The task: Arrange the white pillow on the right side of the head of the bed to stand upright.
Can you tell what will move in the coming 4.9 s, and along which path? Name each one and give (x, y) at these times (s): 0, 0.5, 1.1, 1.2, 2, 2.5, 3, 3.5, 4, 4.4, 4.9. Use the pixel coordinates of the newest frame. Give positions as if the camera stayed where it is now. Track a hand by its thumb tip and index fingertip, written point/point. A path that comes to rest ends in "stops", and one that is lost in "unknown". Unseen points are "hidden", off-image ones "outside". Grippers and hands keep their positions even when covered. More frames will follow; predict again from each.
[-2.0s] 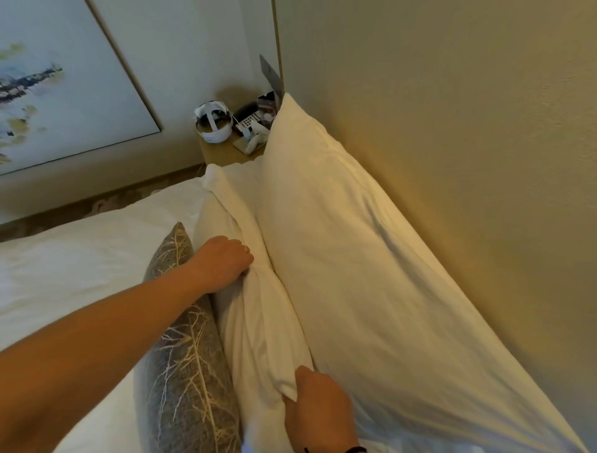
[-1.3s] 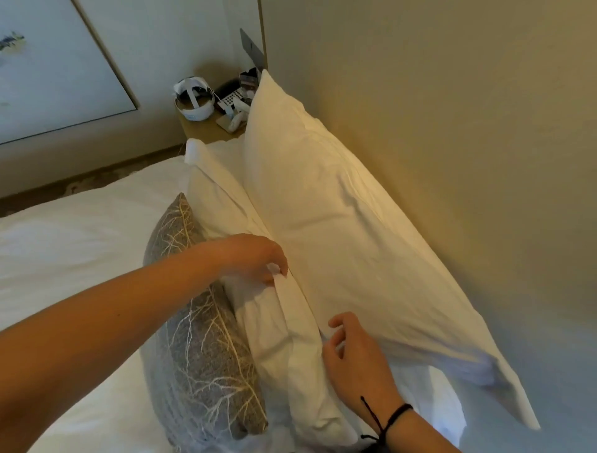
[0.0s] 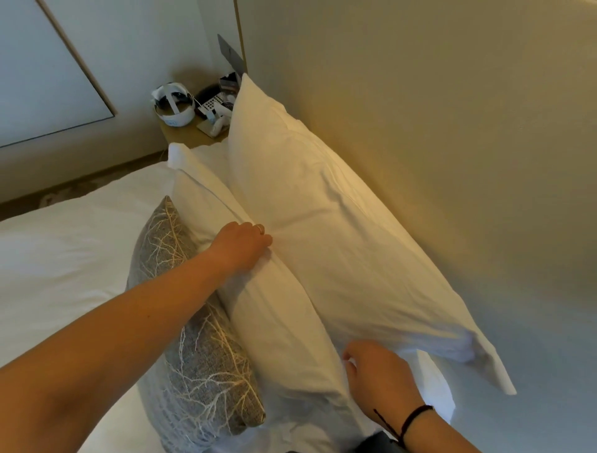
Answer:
small white pillow: (266, 304) (247, 284) (232, 261) (229, 254) (231, 252) (239, 264) (245, 264) (252, 239) stops
gray cushion with branch pattern: (198, 336) (198, 336) (198, 336) (198, 336) (198, 336) (198, 336) (198, 336) (205, 338) (207, 308) (206, 311) (221, 294)
left hand: (259, 247)/(264, 244) (229, 223)/(240, 213) (195, 161)/(199, 154) (206, 141)/(206, 138) (201, 170)/(185, 173) (209, 200)/(207, 202) (214, 169)/(211, 174) (148, 345)/(138, 347) (139, 339)/(138, 358) (133, 300)/(127, 306) (194, 285)/(199, 287)
right hand: (349, 356)/(344, 359) (262, 251)/(263, 245) (233, 217)/(238, 212) (232, 215)/(239, 210) (236, 273)/(256, 235) (248, 329)/(272, 309) (268, 289)/(281, 295) (163, 334)/(158, 287) (187, 270)/(169, 271) (177, 271)/(167, 268) (226, 275)/(204, 234)

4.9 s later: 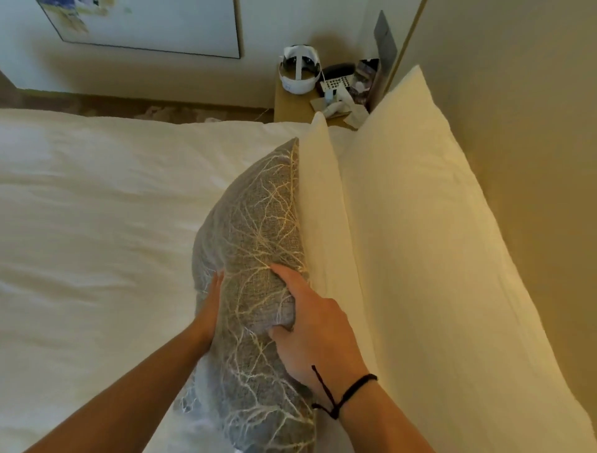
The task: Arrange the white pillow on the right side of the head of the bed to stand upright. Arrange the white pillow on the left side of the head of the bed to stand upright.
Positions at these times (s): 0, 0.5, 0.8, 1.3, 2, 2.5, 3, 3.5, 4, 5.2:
small white pillow: (331, 262) (331, 262) (327, 313) (326, 350) (324, 449) (324, 449) (324, 449) hidden hidden hidden
gray cushion with branch pattern: (252, 299) (238, 302) (226, 305) (231, 307) (223, 339) (223, 339) hidden hidden hidden hidden
left hand: (231, 283)/(234, 283) (231, 299)/(212, 266) (294, 383)/(228, 296) (298, 382)/(236, 303) outside/(246, 437) outside unknown
right hand: (271, 322)/(271, 260) (268, 378)/(294, 310) outside outside outside outside unknown

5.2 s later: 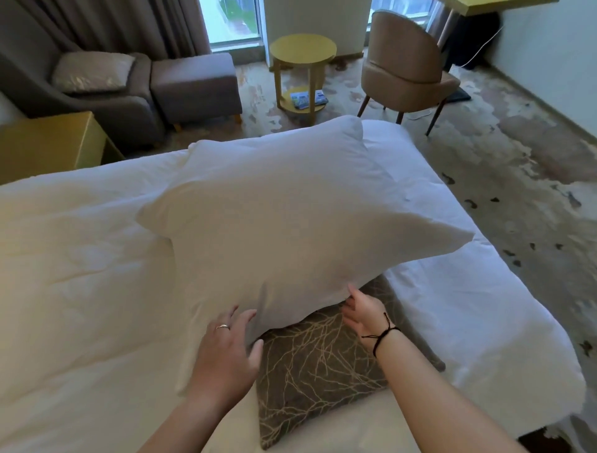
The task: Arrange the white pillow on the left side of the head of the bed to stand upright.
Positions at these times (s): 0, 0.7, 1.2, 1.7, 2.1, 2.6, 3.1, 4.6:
large white pillow: (285, 229) (290, 220) (288, 253) (286, 255) (277, 267) (250, 269) (173, 333) (142, 359)
left hand: (259, 341)/(252, 312) (294, 303)/(284, 274) (270, 282)/(274, 278) (246, 294)/(251, 287) (231, 306)/(236, 302) (145, 282)/(147, 286) outside outside
right hand: (344, 286)/(349, 294) (324, 261)/(327, 263) (297, 271)/(292, 276) (298, 273)/(295, 261) (294, 268)/(290, 276) (209, 268)/(224, 276) outside outside

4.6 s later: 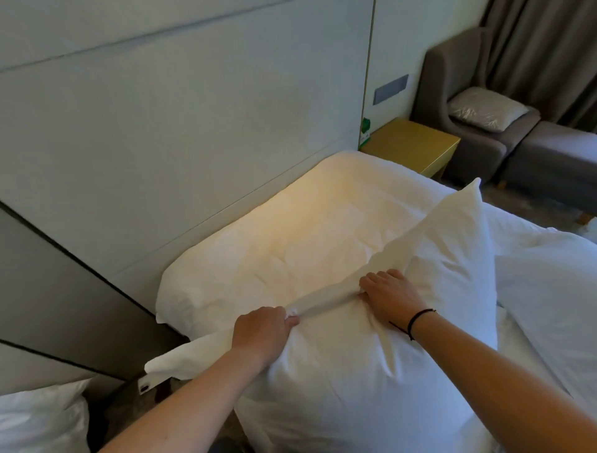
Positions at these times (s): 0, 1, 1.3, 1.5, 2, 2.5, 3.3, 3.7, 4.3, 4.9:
large white pillow: (368, 350) (288, 219) (283, 205) (284, 204) (268, 203) (261, 193) stops
small white pillow: (555, 299) (555, 299) (555, 299) (555, 299) (555, 299) (555, 299) (555, 299) (555, 299) (596, 340) (594, 340)
left hand: (297, 311)/(281, 326) (218, 128)/(205, 139) (204, 174)/(193, 177) (202, 174)/(191, 177) (174, 162)/(174, 159) (300, 226)/(309, 217) (463, 380)/(463, 376) (521, 451)/(518, 452) outside/(587, 433) (572, 436)/(566, 418)
right hand: (363, 289)/(365, 291) (280, 113)/(283, 111) (214, 186)/(246, 178) (220, 186)/(247, 179) (226, 194)/(250, 185) (339, 282)/(366, 285) outside outside outside outside

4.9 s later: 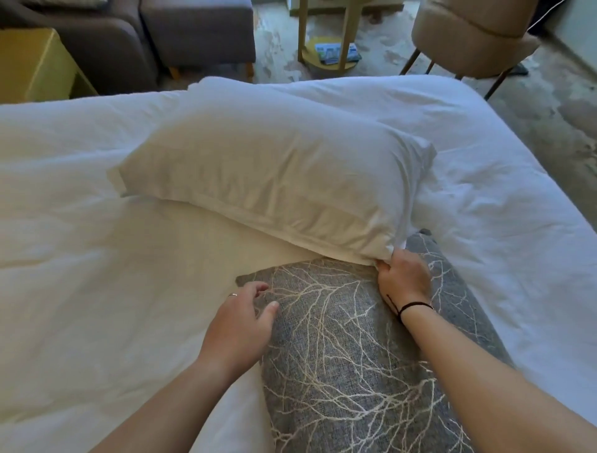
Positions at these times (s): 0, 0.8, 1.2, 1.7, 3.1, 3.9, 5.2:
small white pillow: (280, 168) (106, 386) outside outside outside outside outside
left hand: (275, 299)/(267, 281) outside unknown

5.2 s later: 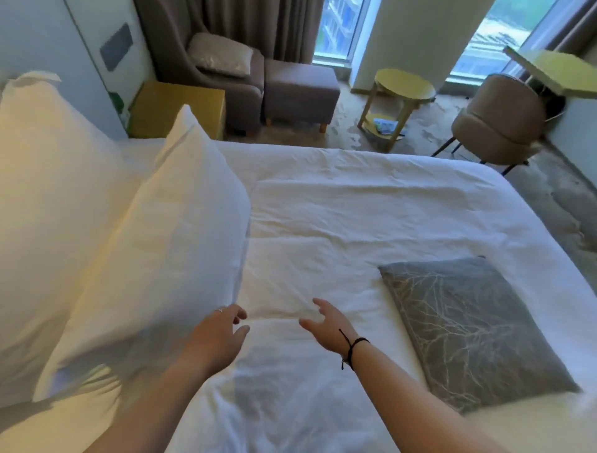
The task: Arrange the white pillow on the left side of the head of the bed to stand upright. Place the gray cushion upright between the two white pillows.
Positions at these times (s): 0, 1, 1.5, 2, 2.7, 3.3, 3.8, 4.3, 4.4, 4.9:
large white pillow: (47, 224) (47, 224) (47, 224) (47, 224) (47, 224) (47, 224) (47, 224) outside outside outside
gray cushion with branch pattern: (471, 327) (504, 328) (522, 322) (381, 282) (239, 243) (233, 228) (240, 222) stops
left hand: (247, 325)/(246, 319) (412, 361)/(408, 356) (491, 348)/(452, 304) (366, 346)/(323, 298) (229, 251)/(195, 216) (170, 285)/(151, 268) outside outside outside outside
right hand: (300, 318)/(313, 299) (459, 381)/(456, 361) (447, 310)/(446, 307) (434, 195)/(418, 190) (204, 200)/(226, 187) (175, 246)/(212, 224) (99, 277)/(104, 243) (27, 324)/(33, 293) (2, 325)/(8, 293) outside

